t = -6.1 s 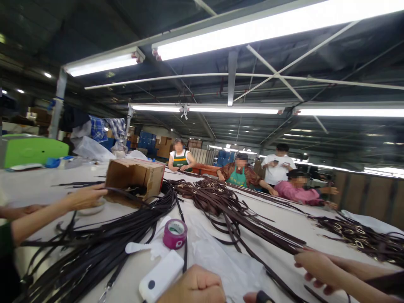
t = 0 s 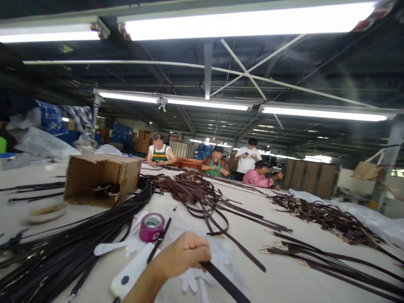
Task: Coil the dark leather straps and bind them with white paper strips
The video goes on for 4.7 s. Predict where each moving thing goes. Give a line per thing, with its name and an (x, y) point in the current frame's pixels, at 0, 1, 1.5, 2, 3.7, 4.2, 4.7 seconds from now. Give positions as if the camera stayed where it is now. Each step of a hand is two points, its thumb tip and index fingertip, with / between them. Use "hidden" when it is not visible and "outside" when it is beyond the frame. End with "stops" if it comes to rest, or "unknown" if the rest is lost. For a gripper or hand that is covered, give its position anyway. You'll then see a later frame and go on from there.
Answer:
dark leather strap: (224, 281) (248, 189) (203, 249) (243, 236) (211, 293) (222, 272) (231, 252)
left hand: (216, 254)/(202, 266) (203, 229)/(207, 238) (185, 239)/(172, 262) (203, 255)/(212, 267) (180, 261)/(201, 257) unknown

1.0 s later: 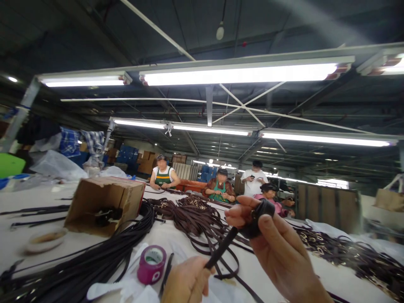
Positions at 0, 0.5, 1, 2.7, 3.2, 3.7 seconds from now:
dark leather strap: (252, 222) (210, 292) (252, 278) outside outside (241, 300)
left hand: (210, 267)/(214, 280) (192, 277)/outside (211, 301)/outside outside unknown
right hand: (260, 218)/(244, 202) outside (263, 263)/(243, 291) unknown

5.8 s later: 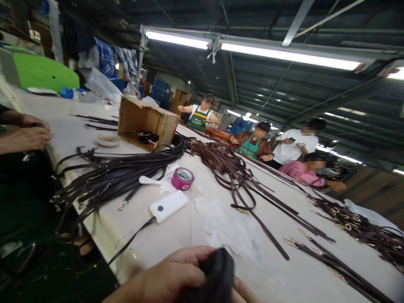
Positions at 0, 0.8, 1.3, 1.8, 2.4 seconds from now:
dark leather strap: (213, 276) (198, 299) (190, 293) (189, 272) (199, 277)

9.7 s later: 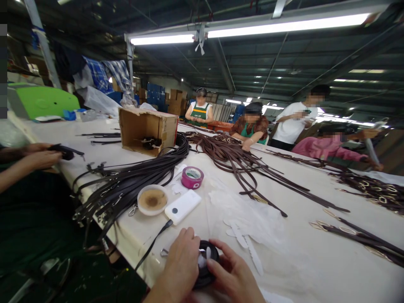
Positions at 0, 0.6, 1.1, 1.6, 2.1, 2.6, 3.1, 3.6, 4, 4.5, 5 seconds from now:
white paper strip: (205, 256) (204, 259) (204, 263) (204, 262) (204, 264) (206, 263) (203, 264) (204, 264) (205, 264) (203, 260) hidden
left hand: (194, 251)/(200, 251) (194, 252)/(201, 251) (195, 252)/(200, 250) (195, 254)/(200, 251) (197, 253)/(200, 251) (200, 258)/(200, 250) (194, 255)/(200, 250) (194, 253)/(201, 253) (192, 251)/(201, 252) (195, 251)/(201, 251) (194, 257)/(201, 253)
right hand: (209, 261)/(207, 243) (208, 259)/(206, 240) (215, 254)/(216, 238) (207, 262)/(212, 244) (209, 270)/(205, 251) (211, 272)/(207, 258) (215, 265)/(209, 271) (220, 265)/(211, 268) (215, 292)/(218, 255) (214, 281)/(207, 261) (208, 264)/(203, 268)

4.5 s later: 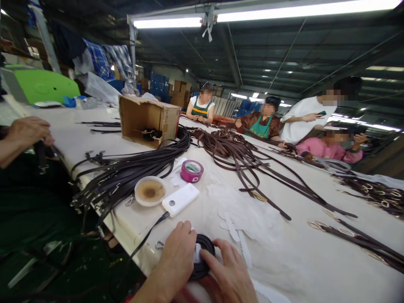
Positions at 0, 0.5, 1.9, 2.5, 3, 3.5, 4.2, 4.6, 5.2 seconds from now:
dark leather strap: (202, 256) (200, 253) (203, 258) (200, 254) (199, 251) (199, 250) (197, 243) (199, 247) (201, 248)
white paper strip: (198, 252) hidden (196, 239) (199, 236) (199, 240) (196, 228) (198, 237) (197, 228) (199, 224)
left hand: (190, 243)/(196, 244) (189, 249)/(196, 245) (185, 249)/(194, 246) (186, 241)/(194, 233) (189, 236)/(196, 230) (187, 238)/(197, 226) (189, 233)/(197, 224) stops
right hand: (207, 272)/(201, 253) (202, 256)/(197, 260) (193, 225)/(192, 229) (203, 223)/(200, 225) (204, 227)/(201, 232) (204, 226)/(202, 233) (201, 233)/(204, 221) (198, 227)/(201, 215) (198, 225)/(199, 219)

